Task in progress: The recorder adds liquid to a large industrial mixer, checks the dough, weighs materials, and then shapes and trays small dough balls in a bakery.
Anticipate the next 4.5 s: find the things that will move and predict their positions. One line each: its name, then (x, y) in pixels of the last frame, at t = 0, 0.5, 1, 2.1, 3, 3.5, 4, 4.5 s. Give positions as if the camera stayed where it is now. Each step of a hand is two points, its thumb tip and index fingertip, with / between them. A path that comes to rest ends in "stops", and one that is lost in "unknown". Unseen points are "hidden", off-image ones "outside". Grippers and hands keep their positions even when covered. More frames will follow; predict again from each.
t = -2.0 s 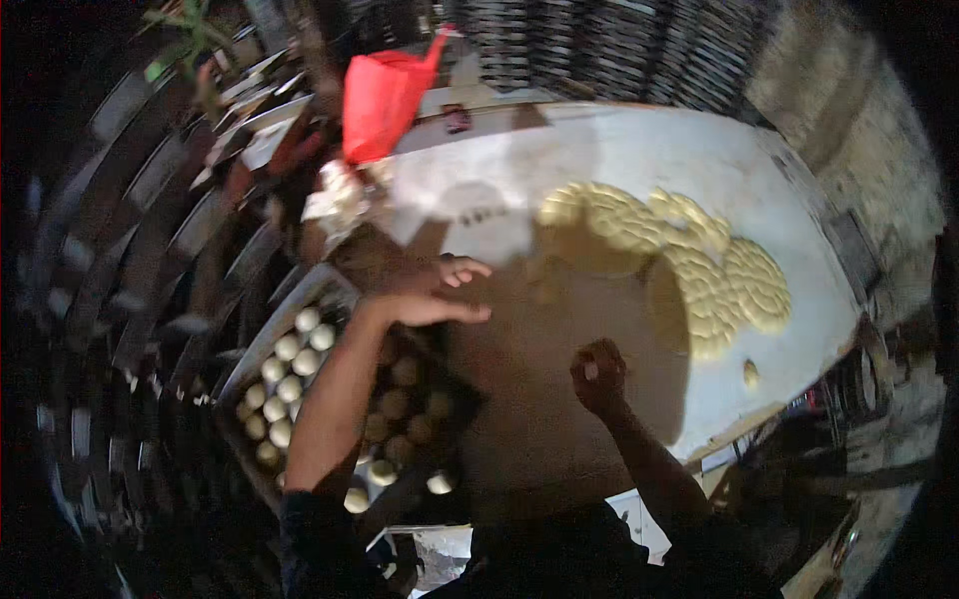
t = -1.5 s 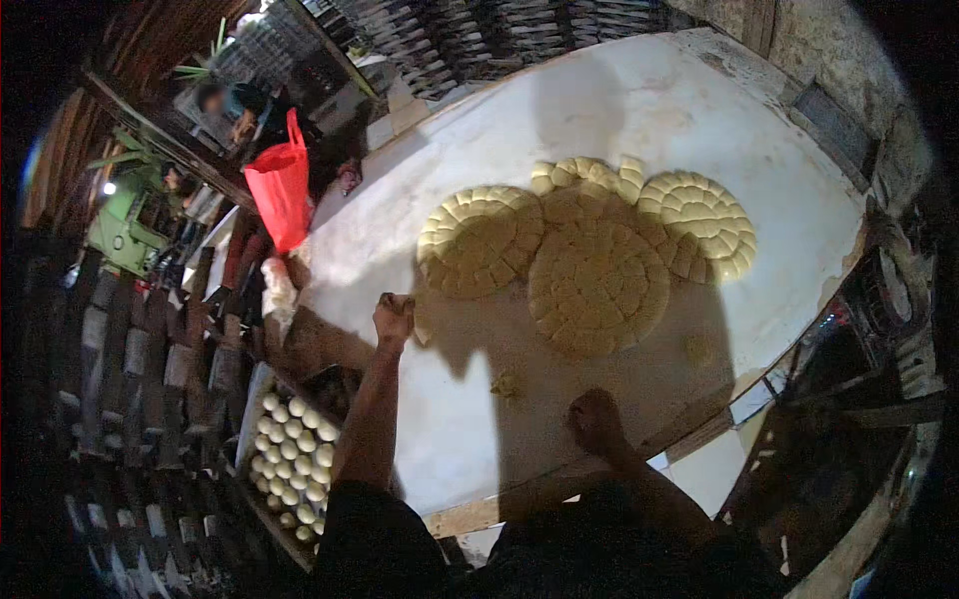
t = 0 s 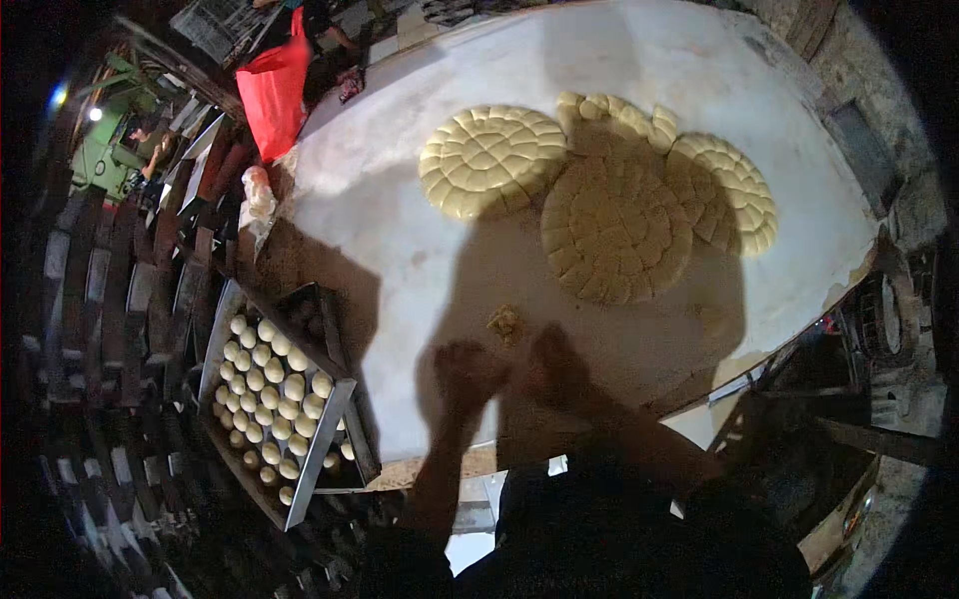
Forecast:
small dough ball: hidden hidden hidden hidden (439, 356) (405, 359) (359, 363) (305, 365)
left hand: (503, 370)/(482, 357) (463, 368)/(469, 365) (465, 361)/(456, 349) (470, 405)/(461, 385) (460, 353)/(453, 347) (448, 366)/(438, 353) (453, 371)/(451, 364) (298, 386)/(298, 364)
right hand: (543, 379)/(546, 360) (526, 376)/(525, 352) (532, 371)/(539, 354) (553, 362)/(563, 352) (551, 364)/(549, 339) (545, 357)/(547, 333) (539, 334)/(549, 321) (667, 380)/(661, 374)

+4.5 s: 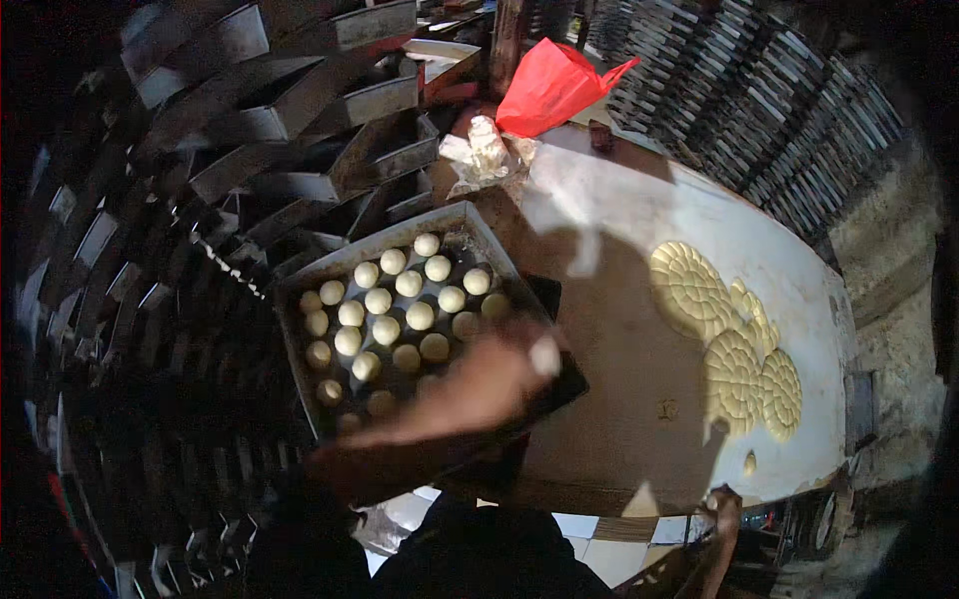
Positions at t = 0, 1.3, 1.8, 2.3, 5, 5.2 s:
metal tray of dough balls: (412, 337) (488, 339) (710, 260) (734, 221) (707, 197) (707, 197)
left hand: (517, 370)/(525, 348) (493, 474)/(494, 466) (681, 433)/(676, 373) (371, 493)/(338, 479) (163, 579)/(152, 571) unknown
right hand: (716, 486)/(709, 482) (569, 453)/(564, 432) (733, 347)/(732, 347) (704, 245)/(715, 231) (610, 393)/(591, 360) (593, 424)/(581, 393)

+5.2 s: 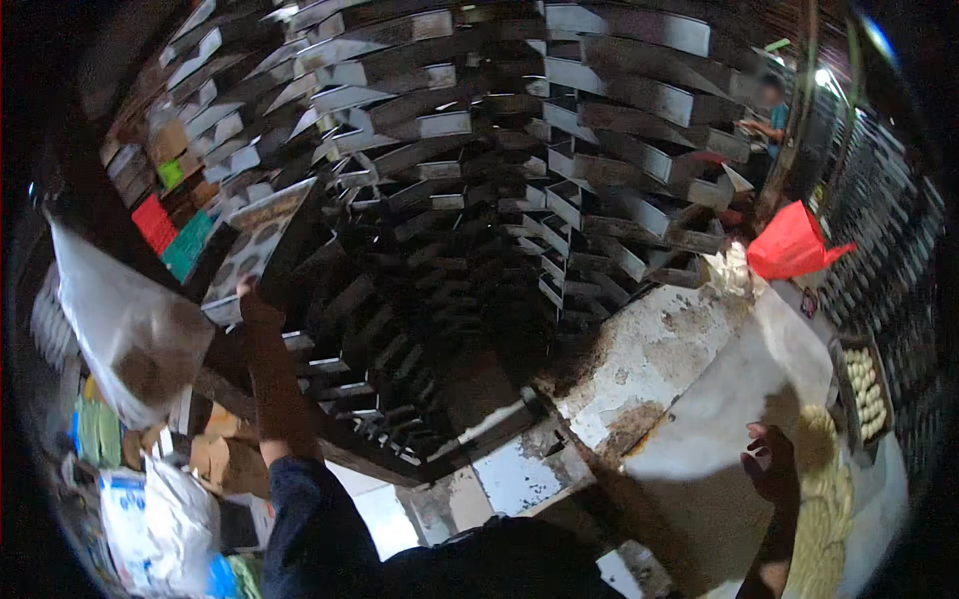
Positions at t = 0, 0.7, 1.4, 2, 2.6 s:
metal tray with dark round marks: (262, 252) (559, 334) (602, 397) (621, 380) (621, 380)
left hand: (240, 276)/(253, 271) (420, 483)/(421, 464) (566, 505)/(554, 488) (625, 532)/(622, 521) (776, 433)/(766, 423)
right hand: (745, 455)/(752, 426) (632, 474)/(658, 418) (647, 433)/(672, 416) (732, 555)/(733, 553) (768, 497)/(758, 493)

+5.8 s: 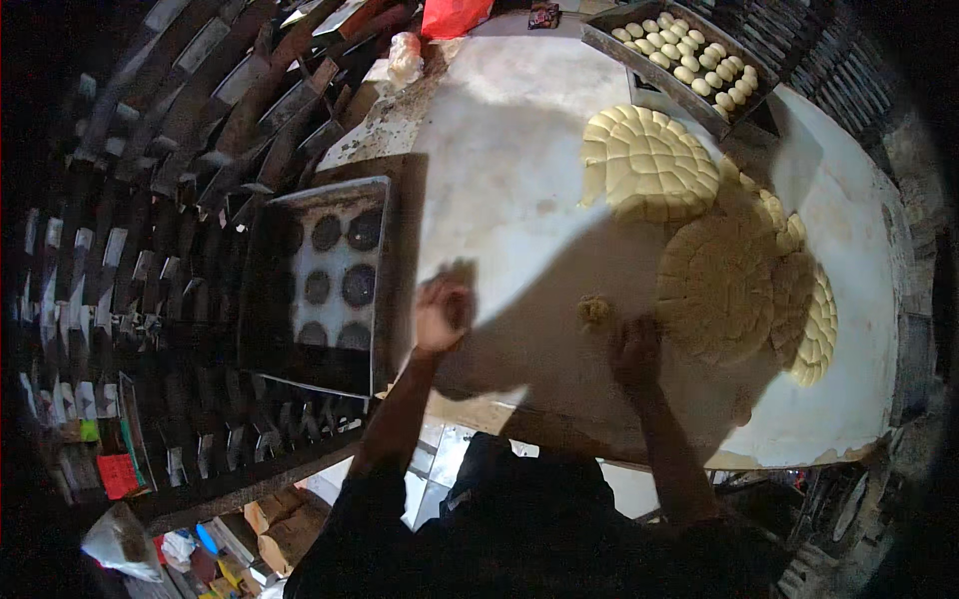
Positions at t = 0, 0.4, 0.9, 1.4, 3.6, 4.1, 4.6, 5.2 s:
small dough ball: (453, 310) hidden hidden hidden (336, 367) stops
small dough ball: hidden hidden hidden (566, 173) hidden hidden hidden (341, 335)
left hand: (459, 307)/(462, 295) (465, 394)/(471, 374) (349, 369)/(344, 335) (567, 178)/(562, 170) (520, 370)/(523, 350) (516, 376)/(513, 362) (496, 377)/(503, 357) (348, 353)/(349, 329)
right hand: (615, 335)/(630, 324) (627, 386)/(635, 374) (362, 372)/(361, 353) (610, 390)/(618, 387) (584, 389)/(591, 374) (593, 380)/(600, 365) (605, 386)/(611, 376) (363, 343)/(358, 327)

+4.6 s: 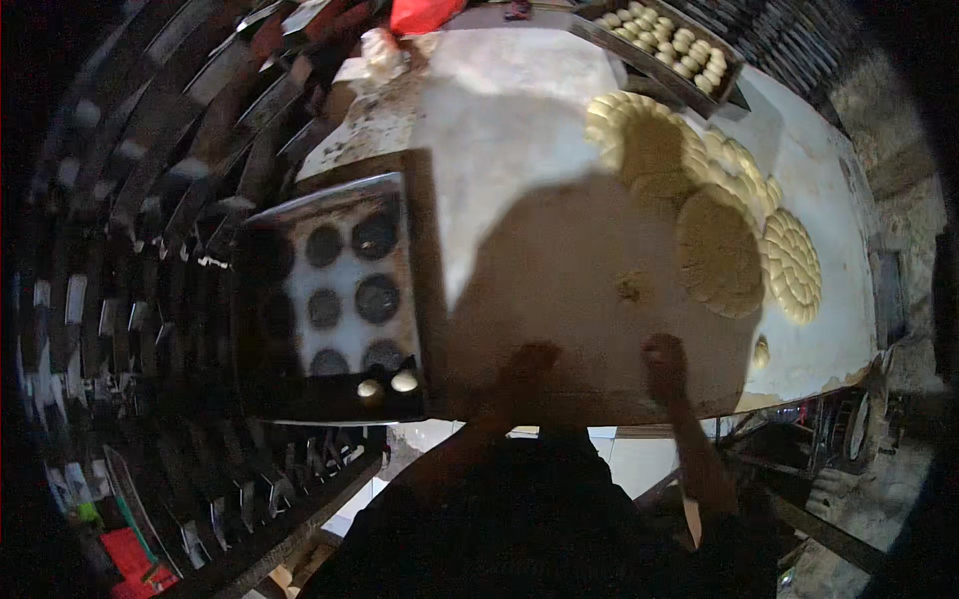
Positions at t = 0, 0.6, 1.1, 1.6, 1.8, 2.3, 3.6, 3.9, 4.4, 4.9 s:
small dough ball: hidden hidden hidden (566, 103) (563, 128) (496, 287) hidden hidden hidden hidden
left hand: (541, 369)/(546, 346) (375, 373)/(371, 346) (597, 215)/(613, 186) (571, 91)/(576, 99) (575, 118)/(574, 123) (488, 281)/(498, 274) (589, 349)/(579, 332) (562, 317)/(550, 307) (520, 296)/(517, 283) (547, 373)/(548, 345)
right hand: (642, 357)/(646, 347) (399, 359)/(391, 341) (655, 362)/(662, 357) (626, 385)/(631, 374) (640, 377)/(645, 372) (650, 353)/(651, 354) (642, 370)/(650, 349) (634, 339)/(643, 324) (637, 304)/(646, 297) (561, 378)/(562, 367)

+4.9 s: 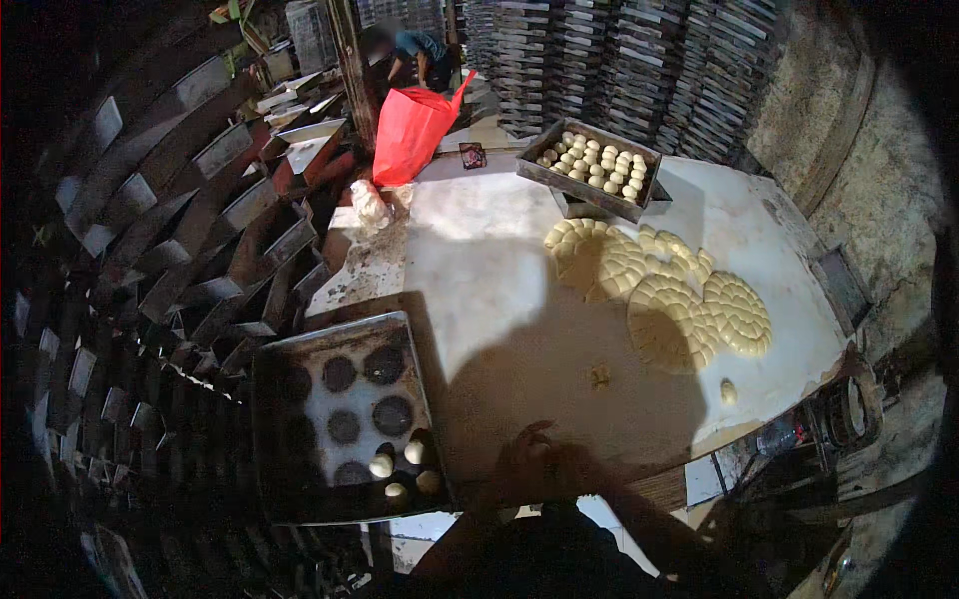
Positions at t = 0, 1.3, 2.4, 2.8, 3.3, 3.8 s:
small dough ball: hidden (645, 395) hidden hidden hidden (406, 415)
left hand: (547, 451)/(544, 429) (639, 412)/(638, 405) (569, 448)/(563, 435) (550, 430)/(544, 414) (386, 452)/(372, 424) (464, 401)/(452, 371)
right hand: (559, 462)/(558, 454) (638, 397)/(642, 393) (609, 466)/(605, 456) (614, 424)/(621, 415) (464, 442)/(462, 420) (567, 343)/(563, 340)

